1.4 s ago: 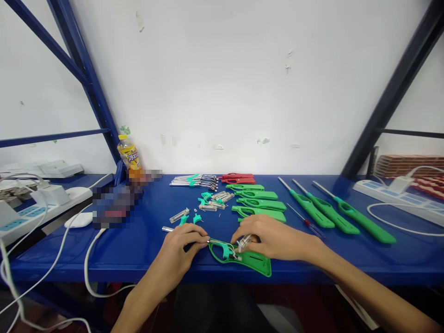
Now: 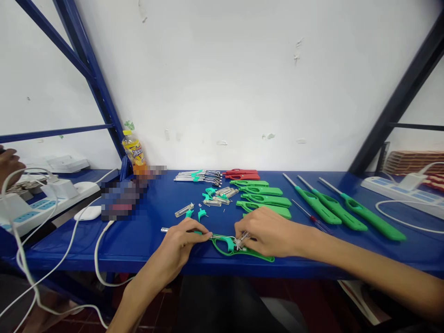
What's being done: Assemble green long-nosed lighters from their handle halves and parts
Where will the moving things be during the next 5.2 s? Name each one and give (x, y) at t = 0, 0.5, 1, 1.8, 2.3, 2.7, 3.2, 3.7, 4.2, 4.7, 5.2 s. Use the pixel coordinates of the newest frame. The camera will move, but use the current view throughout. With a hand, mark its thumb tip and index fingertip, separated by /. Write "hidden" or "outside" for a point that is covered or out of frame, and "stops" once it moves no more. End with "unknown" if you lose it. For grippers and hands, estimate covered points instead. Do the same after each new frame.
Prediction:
open green lighter body with metal nozzle: (234, 248) (231, 239) (235, 238) (238, 237) (238, 238) (237, 238) (238, 238) (237, 239) (238, 240) (241, 239) (243, 239)
small clear fuel tank: (243, 239) (246, 235) (245, 232) (255, 215) (248, 223) (245, 225) (244, 225) (244, 227) (249, 225) (253, 231) (253, 236)
left hand: (203, 234)/(217, 242) (206, 235)/(215, 243) (221, 224)/(221, 232) (234, 226)/(239, 226) (236, 226)/(243, 227) (235, 226)/(240, 231) (234, 225)/(238, 230) (234, 226)/(238, 232) (232, 226)/(237, 231) (244, 243)/(239, 237) (242, 242)/(244, 241)
right hand: (245, 239)/(245, 244) (248, 231)/(240, 232) (241, 226)/(237, 225) (247, 218)/(250, 220) (247, 218)/(255, 230) (242, 223)/(252, 232) (243, 225)/(251, 232) (241, 228)/(251, 233) (243, 227)/(242, 222) (250, 234)/(251, 232) (254, 236)/(249, 236)

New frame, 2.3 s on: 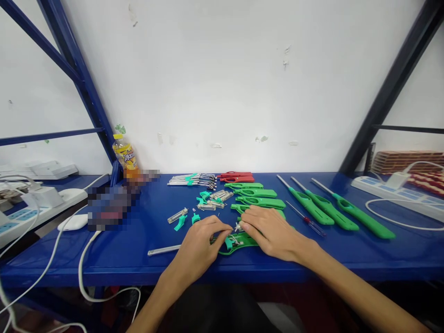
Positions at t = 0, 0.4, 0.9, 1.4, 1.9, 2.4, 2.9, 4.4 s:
small clear fuel tank: (242, 227) (240, 229) (238, 230) (239, 231) (243, 229) (248, 235) (248, 240) hidden
green handle cover half: (273, 230) (273, 230) (273, 230) (273, 230) hidden hidden hidden (245, 231)
left hand: (230, 230)/(238, 232) (229, 231)/(235, 236) (228, 230)/(233, 235) (228, 230)/(233, 237) (227, 231)/(232, 236) (238, 248)/(234, 242) (237, 248)/(239, 246) (214, 230)/(223, 207)
right hand: (241, 222)/(250, 234) (237, 227)/(247, 236) (237, 229)/(246, 237) (236, 232)/(246, 237) (238, 232)/(237, 227) (245, 239)/(246, 236) (249, 240)/(244, 240) (271, 231)/(258, 225)

